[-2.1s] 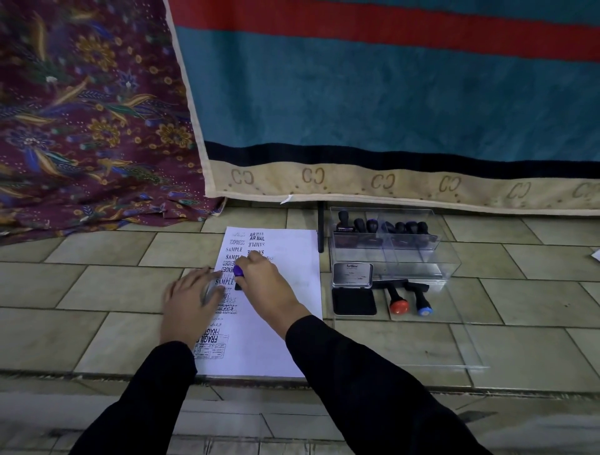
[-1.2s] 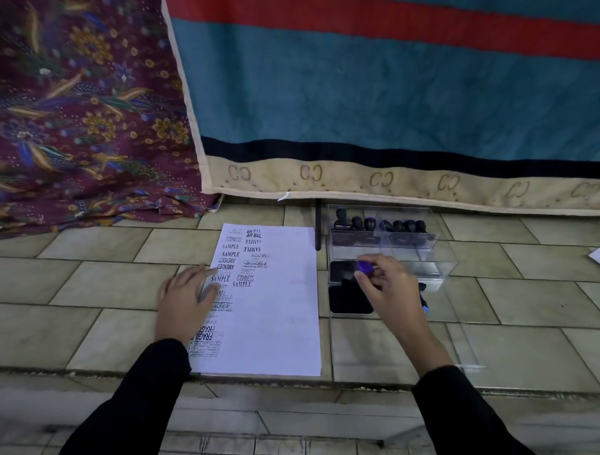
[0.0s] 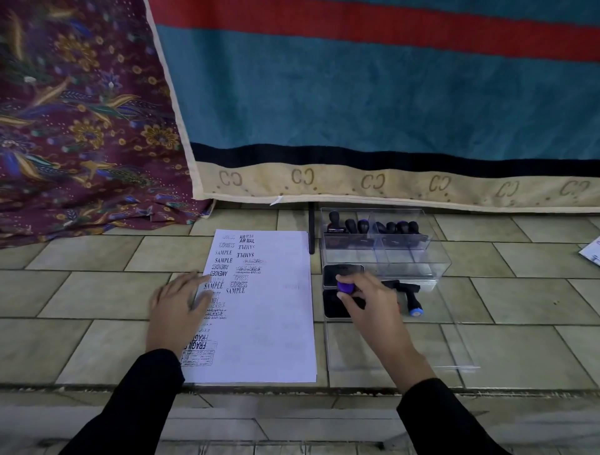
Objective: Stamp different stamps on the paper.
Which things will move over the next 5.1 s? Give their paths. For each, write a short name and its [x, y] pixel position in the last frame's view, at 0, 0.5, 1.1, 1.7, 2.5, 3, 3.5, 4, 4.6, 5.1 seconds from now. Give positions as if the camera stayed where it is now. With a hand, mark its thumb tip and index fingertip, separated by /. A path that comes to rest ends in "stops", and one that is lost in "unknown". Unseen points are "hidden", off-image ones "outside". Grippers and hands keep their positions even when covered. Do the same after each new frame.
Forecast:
purple-capped black stamp: [345, 289] [246, 284] [224, 287] [273, 259] [438, 297] [429, 297] stops
blue-capped black stamp: [334, 218] [334, 218] [334, 218] [334, 218] [334, 218] [334, 218] [334, 218] [332, 216] [348, 208] [354, 287]
right hand: [341, 294]/[337, 279] [242, 284]/[241, 269] [226, 287]/[224, 277] [269, 262]/[272, 240] [436, 315]/[441, 306] [438, 272]/[440, 266] [337, 217]/[344, 226] [336, 218]/[341, 216] [343, 215]/[349, 201] [346, 295]/[349, 278]

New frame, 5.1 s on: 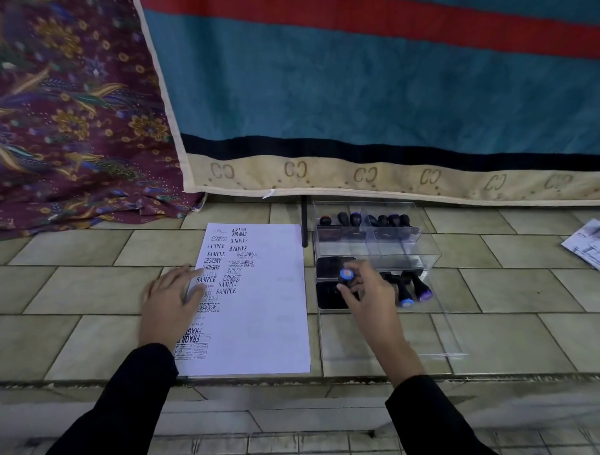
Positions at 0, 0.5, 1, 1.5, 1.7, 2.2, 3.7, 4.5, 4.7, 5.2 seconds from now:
blue-capped black stamp: [347, 278] [341, 279] [260, 280] [224, 284] [224, 286] [278, 237] [252, 287] [225, 294] [226, 286] [284, 249]
right hand: [340, 287]/[342, 270] [337, 284]/[336, 273] [255, 279]/[258, 274] [223, 283]/[225, 278] [224, 286]/[226, 281] [277, 232]/[281, 227] [248, 285]/[253, 281] [224, 291]/[229, 289] [225, 284]/[227, 282] [285, 249]/[289, 230]

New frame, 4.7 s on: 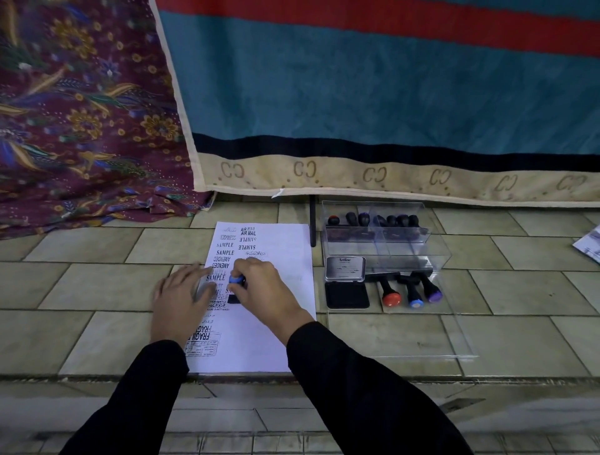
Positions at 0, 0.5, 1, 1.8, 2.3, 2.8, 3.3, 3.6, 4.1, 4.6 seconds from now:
blue-capped black stamp: [236, 284] [294, 248] [387, 308] [390, 323] [390, 328] stops
red-capped stamp with large base: [334, 221] [334, 221] [334, 221] [334, 221] [334, 221] [334, 221] [334, 221] [334, 221] [337, 212] [359, 226]
right hand: [235, 282]/[237, 280] [295, 248]/[300, 229] [379, 325]/[386, 309] [383, 346]/[384, 335] [353, 209]/[351, 210] [332, 215]/[331, 218] [350, 213]/[341, 209] [332, 214]/[336, 217] [344, 213]/[337, 213] [352, 226]/[355, 211]

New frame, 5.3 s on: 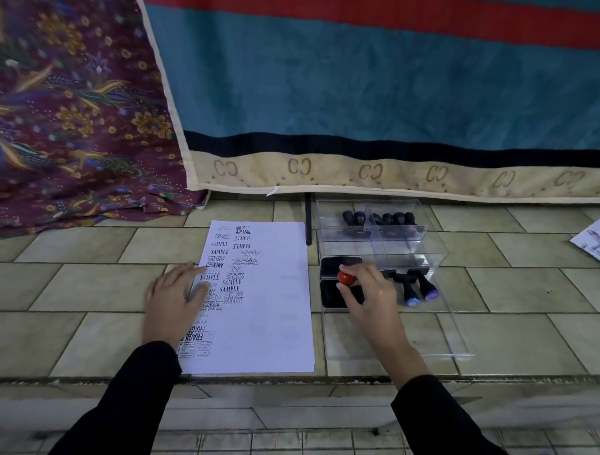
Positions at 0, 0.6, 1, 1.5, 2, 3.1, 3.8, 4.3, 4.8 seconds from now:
red-capped stamp with large base: [345, 281] [300, 278] [236, 296] [230, 302] [234, 288] [345, 280] [345, 281] [235, 293] [224, 304]
right hand: [338, 285]/[340, 268] [297, 278]/[300, 263] [230, 296]/[234, 282] [224, 301]/[227, 286] [234, 283]/[237, 270] [343, 283]/[337, 268] [341, 282]/[338, 264] [235, 290]/[234, 271] [222, 300]/[220, 283]

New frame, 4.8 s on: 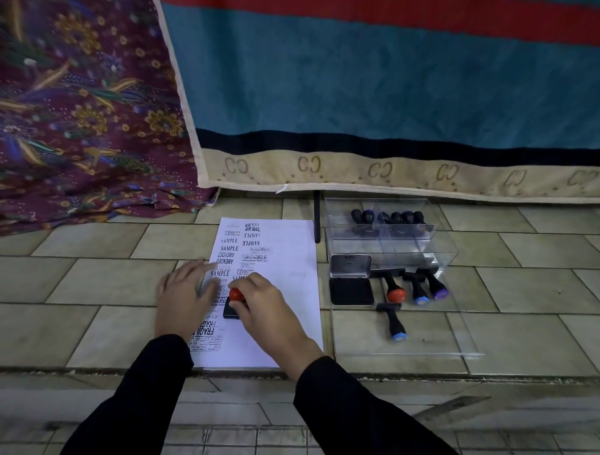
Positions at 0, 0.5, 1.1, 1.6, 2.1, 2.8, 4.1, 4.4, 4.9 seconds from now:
red-capped stamp with large base: [235, 299] [237, 298] [237, 300] [446, 270] [457, 320] hidden hidden [450, 316] [450, 316]
dark violet-capped black stamp: [356, 216] [356, 216] [356, 216] [356, 216] [356, 216] [356, 216] [351, 205] [366, 190] [355, 274]
right hand: [233, 295]/[231, 278] [233, 296]/[230, 278] [236, 300]/[233, 281] [443, 280]/[456, 266] [449, 339]/[454, 329] [379, 211]/[372, 210] [356, 208]/[351, 208] [364, 189]/[370, 174] [350, 281]/[352, 263]

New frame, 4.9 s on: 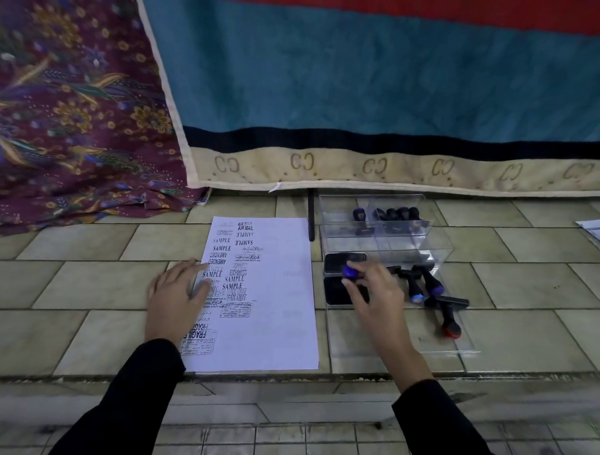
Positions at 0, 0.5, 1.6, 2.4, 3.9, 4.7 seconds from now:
dark violet-capped black stamp: [350, 274] [349, 275] [225, 307] [335, 265] [240, 310] [224, 311]
right hand: [345, 281]/[346, 263] [343, 281]/[346, 267] [222, 309]/[221, 297] [329, 270]/[329, 252] [237, 312]/[236, 292] [225, 309]/[221, 293]

